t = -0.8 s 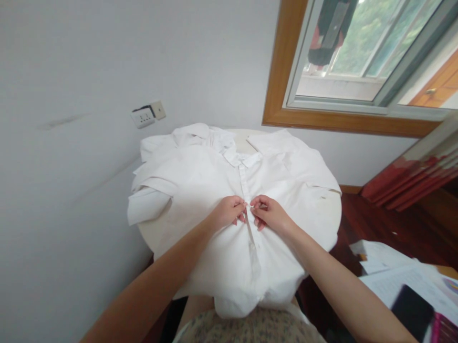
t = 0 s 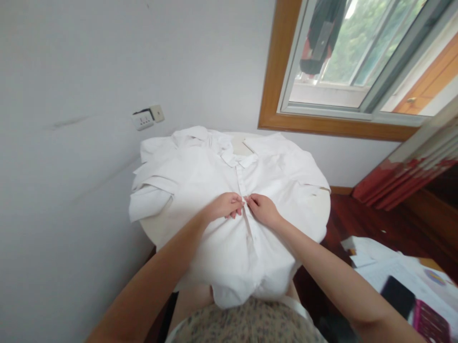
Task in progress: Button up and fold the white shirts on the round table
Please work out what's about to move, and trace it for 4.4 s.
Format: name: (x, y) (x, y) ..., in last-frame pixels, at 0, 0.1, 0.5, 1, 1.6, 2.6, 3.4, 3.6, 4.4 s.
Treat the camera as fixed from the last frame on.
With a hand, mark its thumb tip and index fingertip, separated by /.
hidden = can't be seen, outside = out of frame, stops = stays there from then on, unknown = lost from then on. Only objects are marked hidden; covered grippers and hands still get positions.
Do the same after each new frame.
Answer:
left hand: (247, 205)/(242, 209) (246, 208)/(242, 209) (244, 220)/(240, 222) (249, 245)/(252, 243) (252, 245)/(251, 243) (250, 243)/(248, 250) (247, 244)/(248, 249) (247, 244)/(248, 249) (249, 239)/(247, 249)
right hand: (247, 199)/(250, 209) (247, 200)/(249, 210) (256, 218)/(256, 220) (259, 245)/(257, 243) (267, 239)/(266, 241) (260, 242)/(256, 243) (260, 246)/(255, 247) (259, 245)/(253, 245) (255, 244)/(254, 246)

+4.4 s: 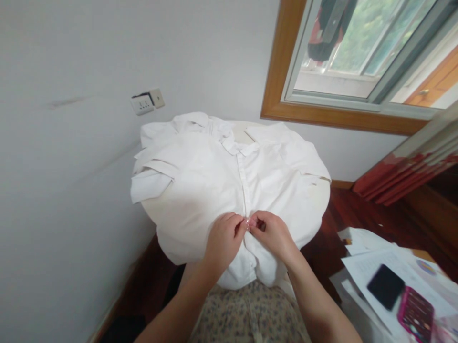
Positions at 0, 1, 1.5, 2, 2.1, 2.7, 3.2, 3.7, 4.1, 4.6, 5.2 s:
right hand: (252, 226)/(251, 228) (250, 219)/(249, 219) (251, 223)/(249, 224) stops

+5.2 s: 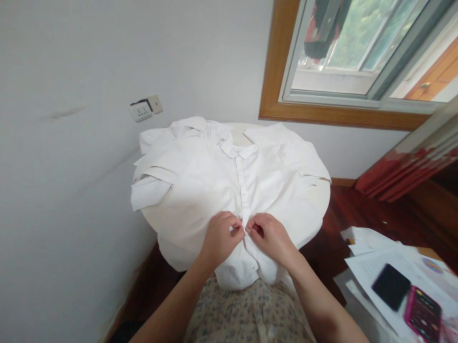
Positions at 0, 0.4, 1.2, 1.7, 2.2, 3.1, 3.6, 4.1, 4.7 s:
left hand: (239, 228)/(239, 232) (241, 227)/(240, 233) (239, 226)/(239, 231) (238, 226)/(239, 228) (237, 227)/(239, 224) (249, 232)/(240, 233) (247, 233)/(239, 237) (245, 229)/(241, 235) (235, 221)/(236, 224)
right hand: (252, 230)/(248, 231) (251, 231)/(248, 232) (250, 231)/(247, 233) (249, 227)/(247, 229) (244, 229)/(243, 225) (250, 224)/(254, 233) (250, 224)/(257, 233) (250, 225)/(256, 233) (254, 217)/(248, 214)

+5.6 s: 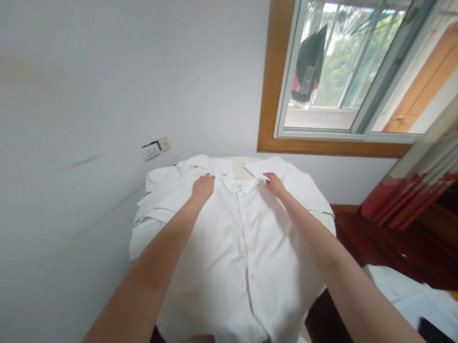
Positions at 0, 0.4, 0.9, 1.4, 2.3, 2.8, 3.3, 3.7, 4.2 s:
white button-up shirt: (245, 249) (245, 243) (249, 225) (243, 218) stops
left hand: (212, 182)/(214, 181) (213, 180)/(212, 180) (208, 142)/(207, 144) (219, 169)/(217, 156) (241, 214)/(243, 205) (247, 231)/(250, 236) (255, 242)/(260, 240) (258, 244)/(267, 238) (251, 236)/(253, 232)
right hand: (269, 181)/(264, 175) (264, 181)/(264, 181) (270, 144)/(270, 144) (258, 168)/(255, 161) (252, 218)/(249, 210) (260, 233)/(260, 238) (260, 230)/(262, 234) stops

